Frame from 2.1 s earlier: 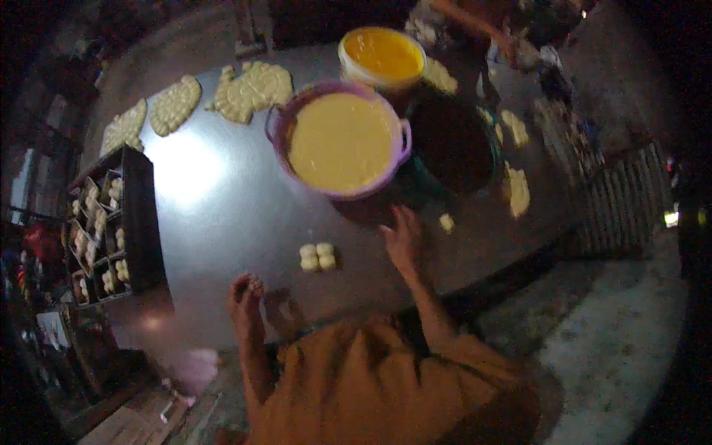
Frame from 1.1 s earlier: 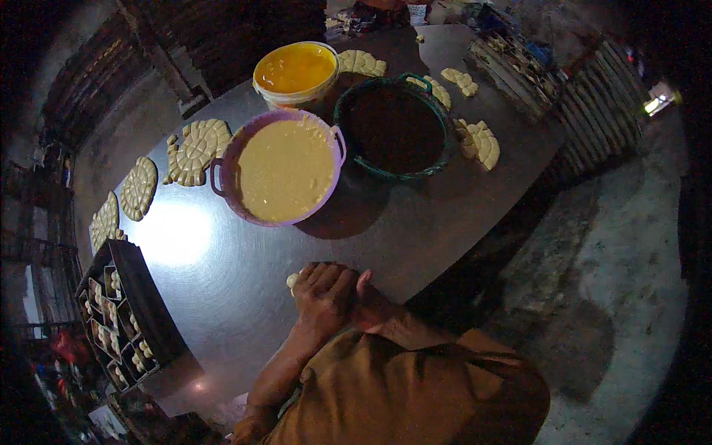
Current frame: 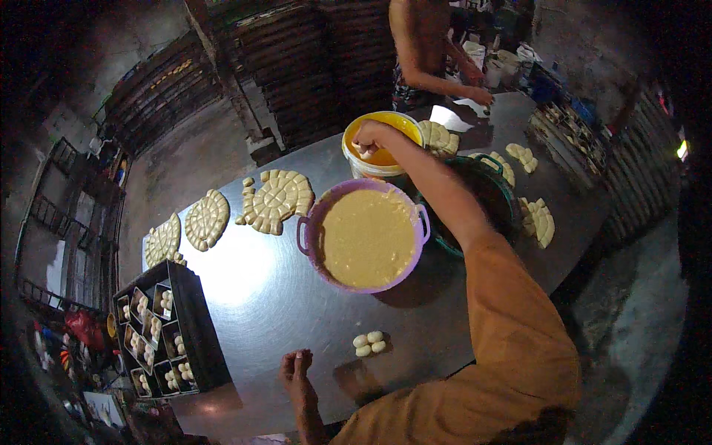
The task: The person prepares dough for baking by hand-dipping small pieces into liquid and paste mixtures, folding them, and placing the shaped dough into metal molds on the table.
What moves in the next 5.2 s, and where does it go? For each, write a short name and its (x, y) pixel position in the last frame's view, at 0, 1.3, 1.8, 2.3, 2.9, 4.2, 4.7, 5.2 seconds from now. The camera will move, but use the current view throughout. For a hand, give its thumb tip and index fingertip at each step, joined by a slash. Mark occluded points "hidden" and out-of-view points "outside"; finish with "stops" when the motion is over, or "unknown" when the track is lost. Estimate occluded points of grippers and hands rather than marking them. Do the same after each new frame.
small pale dough piece: (365, 150) (340, 346) (351, 363) (350, 371) (354, 355) (357, 366) (352, 371) (330, 382)
left hand: (300, 354)/(303, 354) (319, 347)/(337, 343) (347, 356)/(347, 349) (345, 354)/(353, 348) (356, 356)/(352, 343) (353, 359)/(359, 355) (359, 370)/(357, 367) (333, 380)/(323, 368)
right hand: (356, 145)/(352, 144) (366, 339)/(352, 306) (375, 354)/(359, 351) (367, 360)/(351, 357) (368, 347)/(363, 341) (367, 361)/(356, 358) (357, 366)/(354, 362) (337, 375)/(336, 372)

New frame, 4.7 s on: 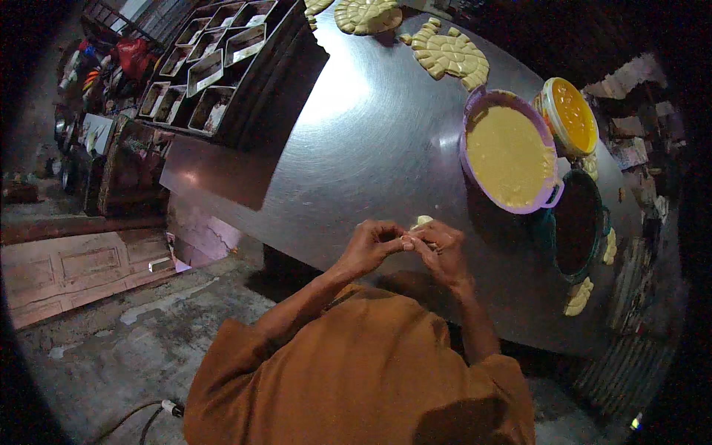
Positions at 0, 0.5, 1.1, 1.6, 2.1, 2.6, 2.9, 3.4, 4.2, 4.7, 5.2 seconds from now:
small pale dough piece: (407, 239) (375, 233) (368, 186) (369, 203) stops
small pale dough piece: (406, 39) (406, 39) (406, 39) (390, 61) (370, 92) (439, 175) (491, 257) (495, 189) (497, 191) (449, 212) (437, 213)
left hand: (410, 244)/(407, 240) (377, 233)/(376, 213) (316, 189)/(309, 170) (298, 206)/(292, 196) (314, 175)/(313, 165) (446, 267)/(437, 259) (464, 260)/(469, 242) (397, 219)/(399, 220) (427, 229)/(433, 229) (428, 213)/(440, 215) (435, 214)/(431, 204)
right hand: (412, 239)/(411, 234) (384, 232)/(384, 227) (373, 200)/(374, 187) (402, 42)/(408, 37) (371, 95)/(368, 89) (424, 262)/(421, 241) (493, 272)/(490, 250) (502, 195)/(495, 188) (502, 195)/(494, 176) (459, 223)/(467, 186) (444, 240)/(444, 224)

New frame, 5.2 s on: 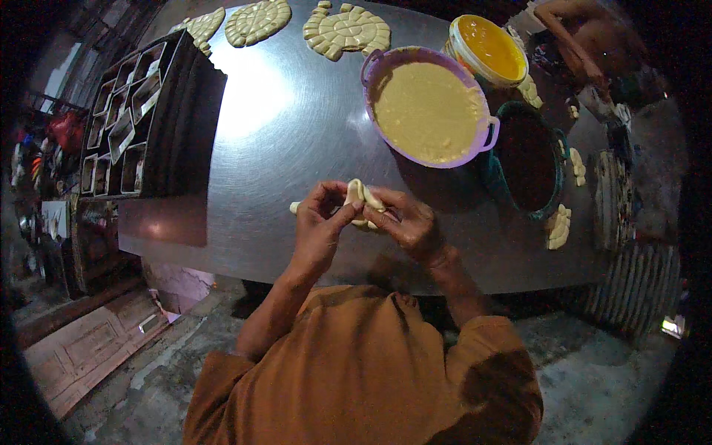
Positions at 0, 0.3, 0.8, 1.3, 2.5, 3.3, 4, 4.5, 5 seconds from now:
small pale dough piece: (360, 197) (362, 225) (349, 202) (349, 212) (304, 246) (300, 220) stops
small pale dough piece: (334, 53) (334, 53) (334, 53) (334, 53) (334, 53) (334, 53) (281, 156) (347, 219) (376, 262)
small pale dough piece: hidden hidden hidden hidden hidden hidden hidden (310, 161) (298, 115)
left hand: (356, 199)/(351, 190) (356, 222)/(360, 218) (342, 206)/(346, 196) (340, 211)/(344, 198) (302, 248)/(287, 208) (239, 232)/(234, 217) (272, 171)/(281, 168) (295, 131)/(304, 135) (288, 104)/(302, 107)
right hand: (377, 222)/(368, 206) (379, 219)/(373, 207) (354, 224)/(353, 205) (352, 223)/(355, 208) (311, 240)/(314, 228) (308, 99)/(309, 85) (293, 157)/(292, 147) (357, 237)/(350, 226) (388, 274)/(375, 248)

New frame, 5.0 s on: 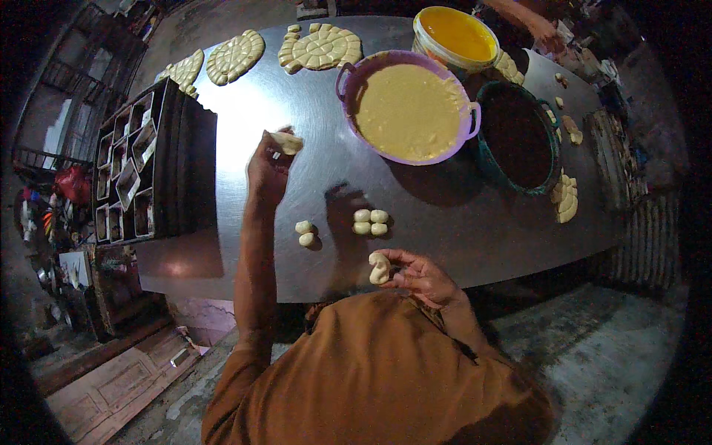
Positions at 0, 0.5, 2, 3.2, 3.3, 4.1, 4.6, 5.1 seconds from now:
small pale dough piece: (379, 267) hidden (508, 172) (439, 192) (430, 195) (362, 212) (377, 253) (364, 230)
small pale dough piece: (286, 141) (323, 162) stops
left hand: (273, 134)/(288, 133) (402, 242)/(398, 219) (332, 227)/(336, 225) (402, 222)/(415, 220) (400, 222)/(412, 219) (365, 219)/(359, 210) (371, 242)/(378, 240) (365, 240)/(365, 225)
right hand: (394, 276)/(379, 254) (390, 255)/(384, 237) (512, 172)/(501, 165) (445, 204)/(442, 162) (436, 207)/(435, 164) (386, 237)/(372, 223) (401, 248)/(388, 236) (377, 242)/(373, 228)

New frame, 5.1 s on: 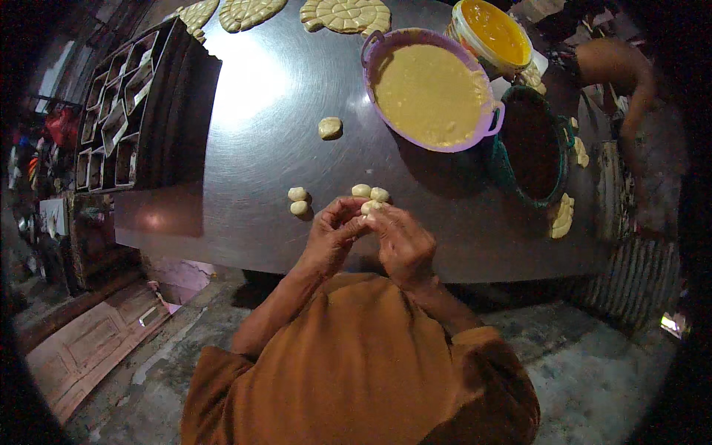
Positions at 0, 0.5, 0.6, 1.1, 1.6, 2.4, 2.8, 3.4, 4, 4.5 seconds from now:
small pale dough piece: (372, 209) (365, 210) (366, 210) (358, 217) (357, 219) (324, 229) (312, 191) stops
small pale dough piece: (329, 127) (329, 127) (329, 127) (329, 127) (329, 127) (329, 127) (329, 127) (299, 141) (452, 169) (495, 50)
left hand: (364, 219)/(366, 203) (357, 208)/(363, 197) (357, 207)/(364, 198) (350, 214)/(358, 208) (349, 222)/(353, 220) (321, 235)/(308, 196) (227, 210)/(215, 192) (309, 164)/(304, 148) (429, 190)/(432, 166) (320, 175)/(327, 180)
right hand: (377, 223)/(377, 208) (370, 229)/(371, 213) (370, 232)/(366, 219) (365, 224)/(360, 211) (358, 221)/(359, 209) (338, 225)/(333, 216) (325, 193)/(320, 182) (315, 157)/(309, 145) (447, 186)/(434, 173) (498, 50)/(482, 41)

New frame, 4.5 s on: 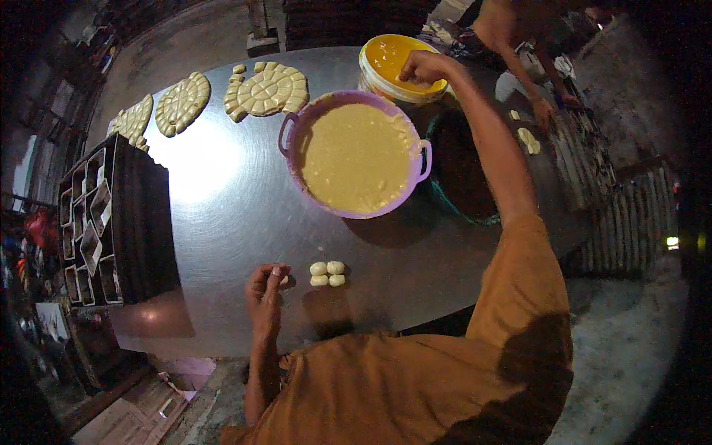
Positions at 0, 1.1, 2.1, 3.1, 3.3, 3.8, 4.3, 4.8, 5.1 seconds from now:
small pale dough piece: (414, 82) (321, 256) (309, 303) (292, 286) (294, 289) (297, 299) (294, 326) (282, 289) hidden
left hand: (277, 269)/(285, 270) (305, 265)/(319, 263) (298, 293)/(308, 284) (292, 277)/(294, 264) (293, 281)/(298, 272) (293, 295)/(297, 293) (299, 326)/(281, 301) (226, 324)/(212, 310) (207, 328)/(200, 324)
right hand: (417, 80)/(399, 77) (340, 265)/(330, 209) (330, 292)/(323, 282) (307, 290)/(301, 278) (314, 293)/(298, 288) (300, 287)/(300, 283) (303, 312)/(299, 301) (293, 293)/(285, 283) (274, 303)/(260, 271)

